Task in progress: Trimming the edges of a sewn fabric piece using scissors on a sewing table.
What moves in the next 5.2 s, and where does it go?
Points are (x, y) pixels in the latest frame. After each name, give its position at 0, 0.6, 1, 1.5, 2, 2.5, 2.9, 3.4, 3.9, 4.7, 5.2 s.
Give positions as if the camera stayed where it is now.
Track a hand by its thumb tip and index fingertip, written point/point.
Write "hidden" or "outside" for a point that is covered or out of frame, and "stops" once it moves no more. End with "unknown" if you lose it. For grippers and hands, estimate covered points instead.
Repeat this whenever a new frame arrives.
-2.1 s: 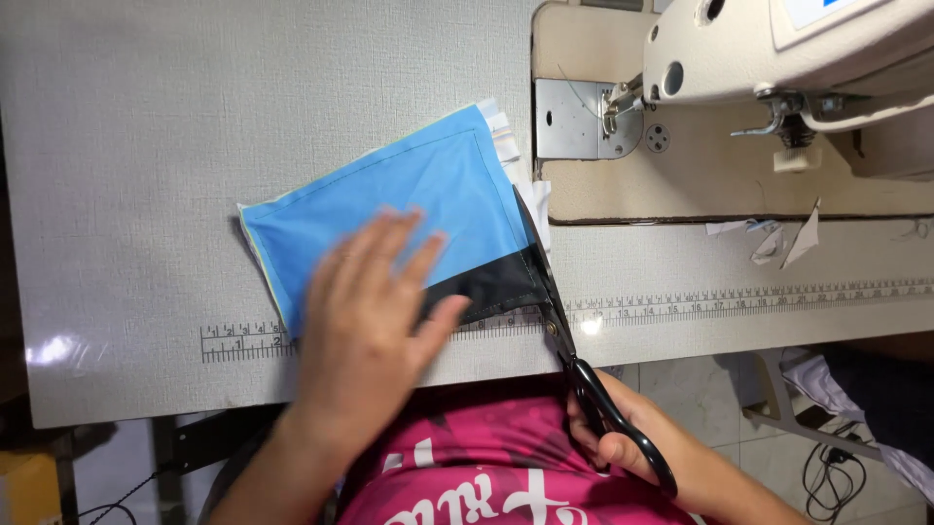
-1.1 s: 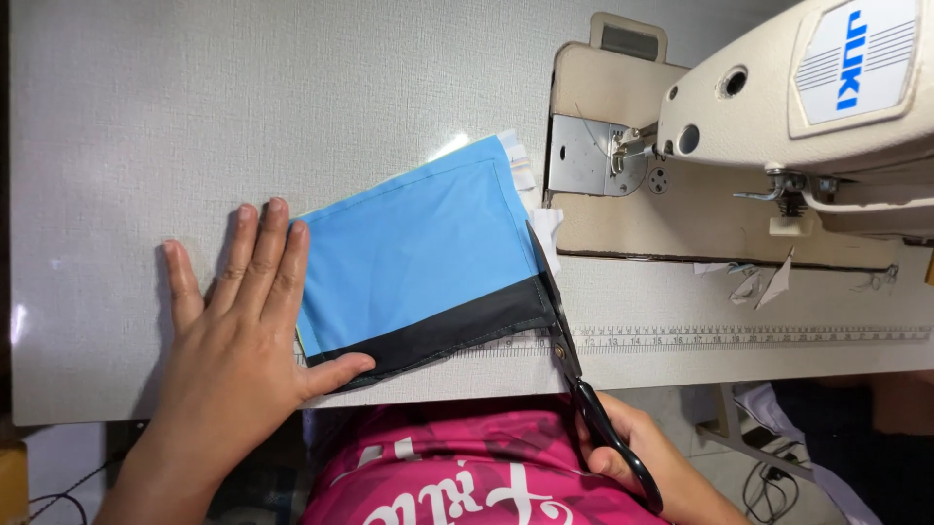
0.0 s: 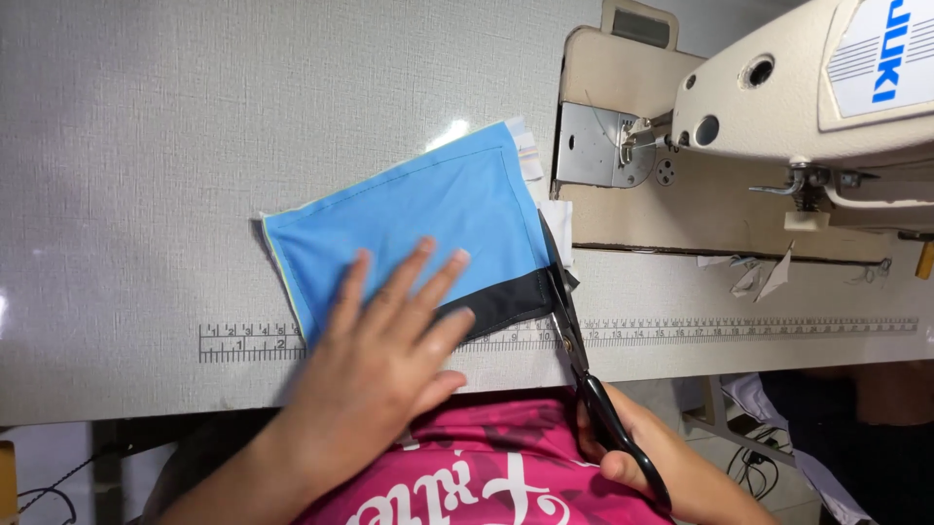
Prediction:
blue and black sewn fabric piece: (409, 241) (408, 249) (411, 253) (413, 252) (413, 253) (414, 249) (425, 253) (426, 255) (427, 255) (442, 251) (445, 254)
black tailor's scissors: (581, 367) (580, 372) (577, 364) (575, 365) (573, 365) (574, 360) (583, 355) (576, 349) (579, 348) (580, 336) (580, 334)
left hand: (465, 380)/(469, 315) (490, 295)/(495, 334) (497, 304)/(501, 338) (509, 307)/(506, 334) (517, 306)/(501, 340) (525, 312)/(507, 332) (532, 322)/(515, 339) (529, 322)/(514, 339) (532, 323)/(516, 338) (537, 327)/(524, 339) (468, 317)/(436, 214)
right hand: (613, 453)/(556, 413) (613, 463)/(570, 424) (609, 459)/(580, 436) (608, 461)/(576, 434) (597, 455)/(578, 439) (592, 447)/(581, 437) (616, 448)/(584, 435) (596, 437)/(578, 430) (611, 441)/(577, 428) (597, 416)/(582, 415) (625, 426)/(567, 416)

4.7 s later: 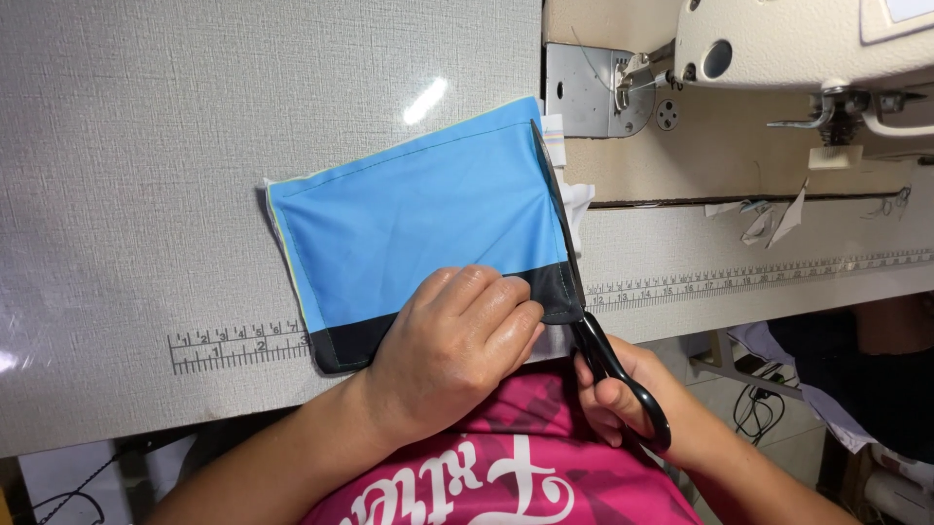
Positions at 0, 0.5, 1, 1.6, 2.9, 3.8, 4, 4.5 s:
blue and black sewn fabric piece: (422, 230) (426, 232) (415, 230) (426, 241) (445, 241) stops
black tailor's scissors: (582, 306) (583, 306) (577, 311) (593, 316) (593, 309) (588, 306) (595, 306) (594, 291)
left hand: (534, 305)/(522, 319) (459, 298)/(411, 188) (486, 353)/(473, 267) (528, 343)/(559, 307) (556, 316)/(541, 321) (558, 320)/(539, 322) (558, 322)/(540, 323) (560, 335)/(544, 332)
right hand: (606, 392)/(590, 388) (638, 405)/(574, 392) (619, 410)/(576, 392) (636, 416)/(592, 398) (630, 403)/(577, 383) (608, 394)/(600, 390) (634, 400)/(591, 388) (629, 376)/(593, 378)

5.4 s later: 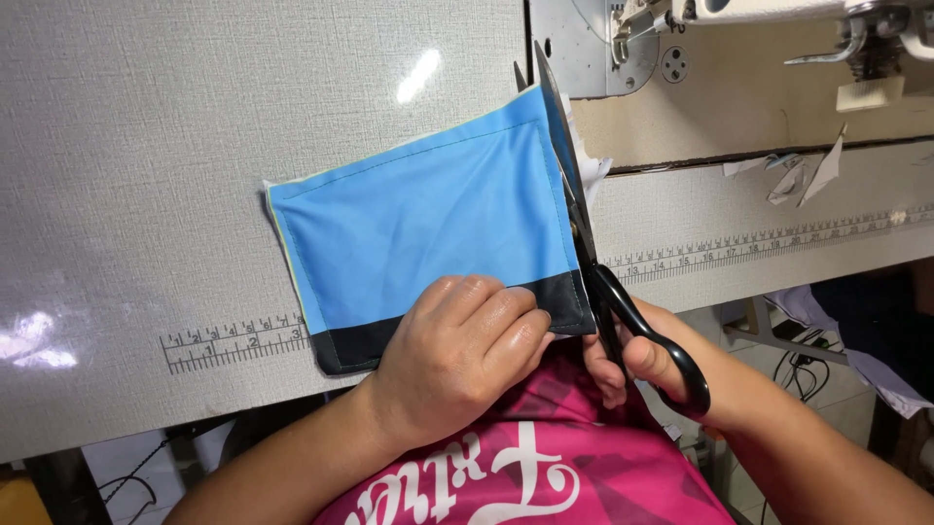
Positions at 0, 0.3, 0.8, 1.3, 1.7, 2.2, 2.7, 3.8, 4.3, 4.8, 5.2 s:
blue and black sewn fabric piece: (429, 230) (431, 232) (430, 232) (310, 252) (297, 234) (300, 229) (304, 237) (311, 233) stops
black tailor's scissors: (590, 254) (589, 243) (591, 239) (631, 279) (621, 337) (636, 375) (577, 332) (585, 330) (587, 324) (586, 333) (573, 324)
left hand: (551, 324)/(534, 322) (551, 325)/(535, 323) (546, 323)/(529, 318) (398, 372)/(363, 358) (455, 327)/(420, 232) (450, 288)/(433, 305) (461, 296)/(446, 314) (466, 299)/(450, 318) (465, 298)/(449, 318) (465, 301)/(451, 317) (473, 309)/(457, 323)
right hand: (634, 352)/(604, 365) (631, 339)/(610, 357) (628, 330)/(614, 335) (684, 380)/(654, 369) (685, 442)/(678, 419) (671, 464)/(616, 425) (637, 440)/(619, 405) (646, 434)/(643, 404) (624, 423)/(639, 397) (656, 441)/(646, 408) (639, 434)/(639, 399)

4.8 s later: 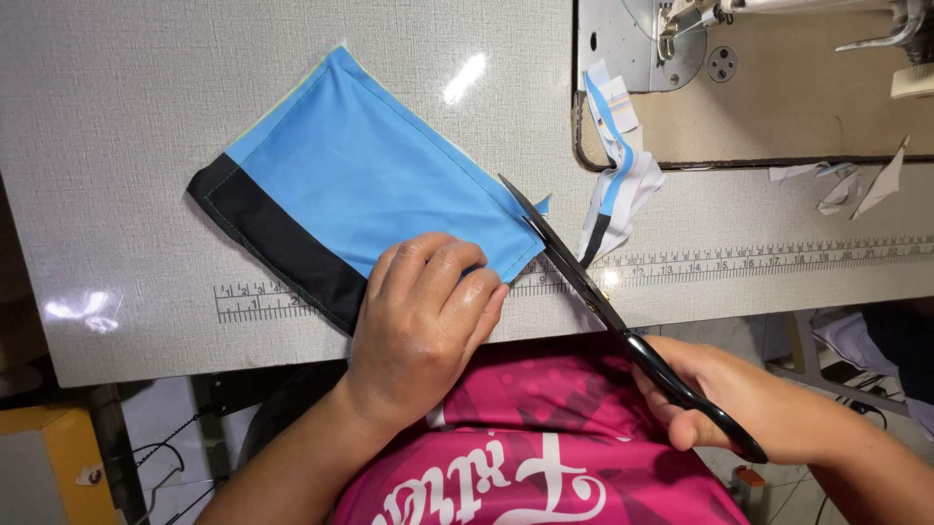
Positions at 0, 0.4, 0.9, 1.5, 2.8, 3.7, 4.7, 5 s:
blue and black sewn fabric piece: (360, 194) (366, 194) (365, 197) (363, 204) (385, 219) (388, 217) (397, 216) (396, 217)
black tailor's scissors: (617, 324) (604, 312) (613, 325) (613, 334) (615, 337) (599, 325) (597, 312) (594, 312)
left hand: (499, 274)/(484, 287) (506, 281)/(490, 292) (538, 276)/(509, 262) (511, 262)/(524, 260) (532, 273)/(545, 270) (536, 282)/(548, 276) (540, 291)/(558, 285) (542, 292)/(558, 287)
right hand: (686, 431)/(675, 408) (667, 421)/(669, 396) (684, 433)/(671, 410) (672, 438)/(661, 410) (694, 435)/(663, 411) (658, 422)/(646, 407) (657, 413)/(643, 397) (640, 407)/(645, 392)

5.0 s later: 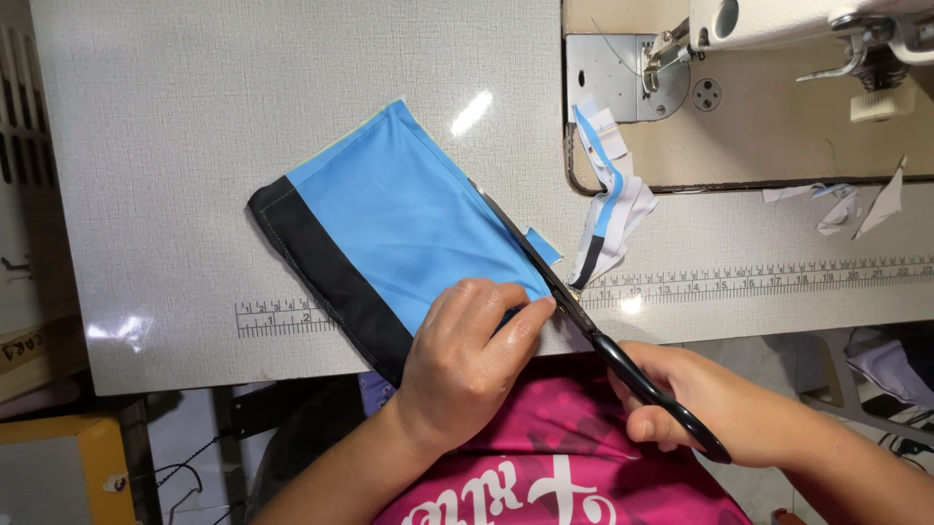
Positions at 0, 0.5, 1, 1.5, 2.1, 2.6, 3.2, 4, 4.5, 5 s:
blue and black sewn fabric piece: (394, 238) (394, 235) (398, 236) (401, 237) (401, 236) (404, 235) (416, 240) (418, 236) stops
black tailor's scissors: (590, 330) (589, 326) (589, 330) (582, 326) (582, 324) (585, 326) (579, 316) (577, 312) (579, 312) (578, 303)
left hand: (530, 307)/(545, 302) (526, 305)/(544, 299) (529, 308)/(545, 300) (535, 315)/(549, 308) (531, 312)/(547, 304) (535, 311)/(549, 306) (544, 328)/(558, 319) (541, 321)/(555, 315) (546, 329)/(562, 322) (547, 327)/(562, 319)
right hand: (632, 422)/(643, 411) (621, 419)/(646, 404) (654, 424)/(635, 414) (632, 426)/(628, 411) (625, 419)/(633, 403) (646, 424)/(635, 412) (627, 409)/(626, 409) (620, 408)/(624, 402) (631, 407)/(622, 407) (625, 395)/(628, 394)

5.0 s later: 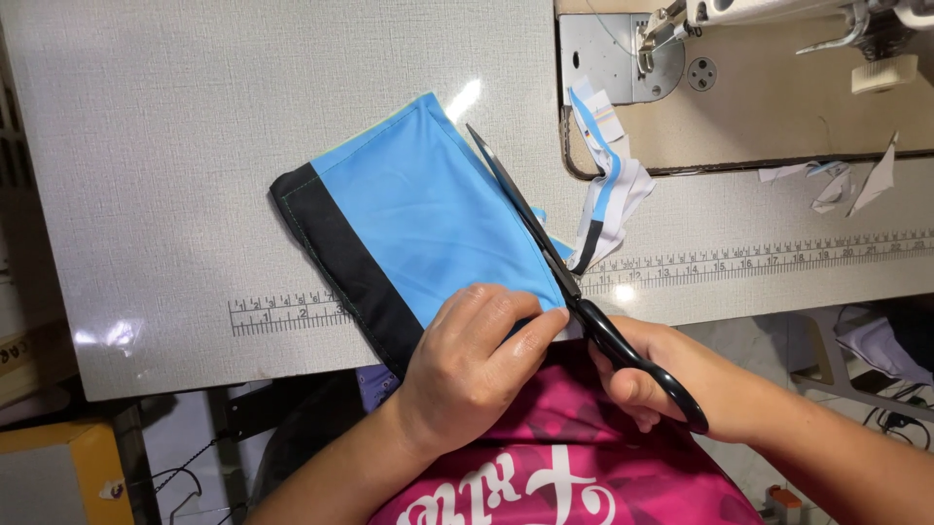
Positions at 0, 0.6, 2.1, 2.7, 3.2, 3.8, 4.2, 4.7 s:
blue and black sewn fabric piece: (414, 233) (415, 231) (422, 259) (422, 255) (368, 232) (343, 218) stops
black tailor's scissors: (572, 295) (573, 289) (575, 302) (571, 287) (631, 284) (722, 309) (818, 329) (849, 294)
wide white, blue and black fabric offcut: (611, 174) (611, 174) (611, 174) (611, 174) (611, 174) (631, 178) (878, 158) outside
thin blue fabric offcut: hidden hidden (552, 232) (552, 232) (552, 232) (623, 216) (746, 211) (886, 206)
left hand: (541, 321)/(557, 312) (544, 315)/(553, 301) (443, 275)/(413, 187) (446, 274)/(413, 184) (388, 244)/(352, 154) (631, 260)/(653, 153) (846, 235)/(893, 174) (729, 334)/(807, 260)
right hand: (622, 386)/(624, 385) (627, 378)/(628, 378) (639, 376)/(626, 380) (624, 353)/(623, 366) (712, 391)/(653, 368) (835, 438)/(714, 379) (849, 419)/(790, 402) (824, 361)/(806, 345)

